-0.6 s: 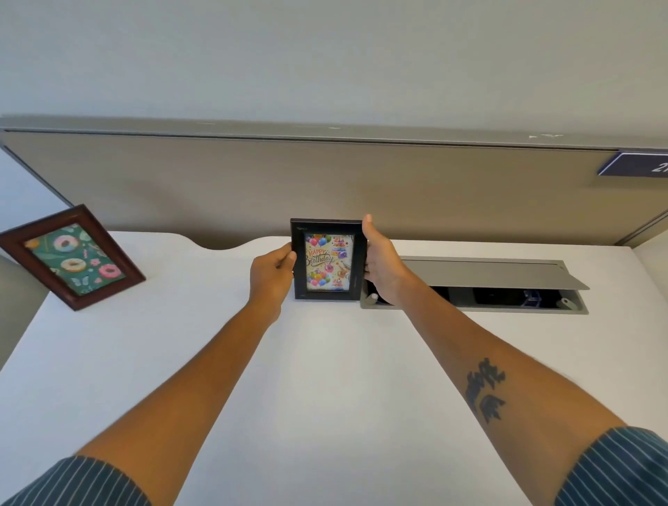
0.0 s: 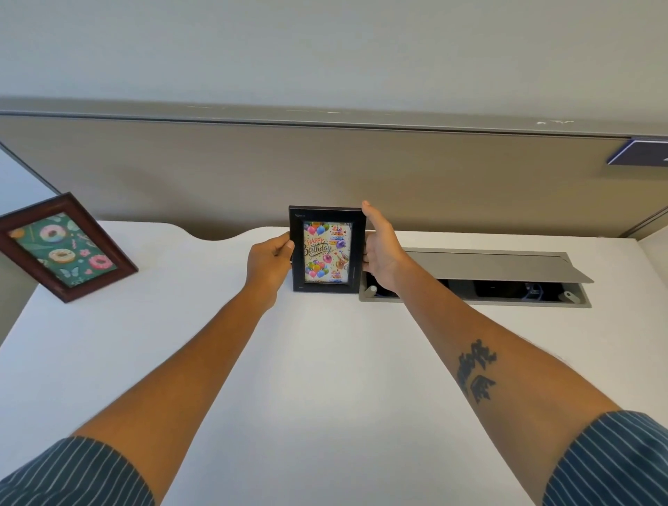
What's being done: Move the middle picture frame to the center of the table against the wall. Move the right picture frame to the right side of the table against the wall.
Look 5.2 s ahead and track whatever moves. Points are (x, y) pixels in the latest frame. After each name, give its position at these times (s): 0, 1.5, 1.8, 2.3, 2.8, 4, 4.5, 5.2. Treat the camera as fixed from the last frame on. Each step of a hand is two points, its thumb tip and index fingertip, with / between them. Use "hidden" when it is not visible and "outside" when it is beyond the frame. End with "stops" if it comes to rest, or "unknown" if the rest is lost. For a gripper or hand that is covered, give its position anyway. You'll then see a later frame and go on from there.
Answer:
left hand: (291, 242)/(287, 235) (417, 430)/(371, 338) outside/(447, 427) outside outside outside outside outside
right hand: (361, 203)/(344, 226) (445, 418)/(477, 361) outside/(533, 451) outside outside outside outside outside

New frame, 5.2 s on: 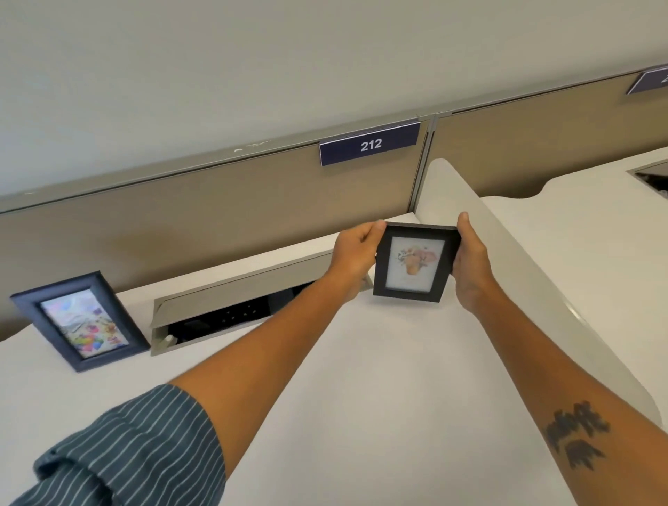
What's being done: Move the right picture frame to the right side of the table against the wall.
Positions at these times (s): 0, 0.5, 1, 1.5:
black picture frame with flower pot print: (414, 263) (409, 243) stops
left hand: (380, 224)/(390, 238) (376, 208)/(379, 226) (374, 209)/(382, 218) (374, 205)/(380, 219)
right hand: (461, 217)/(437, 227) (444, 201)/(425, 214) (435, 200)/(421, 212) (436, 196)/(419, 213)

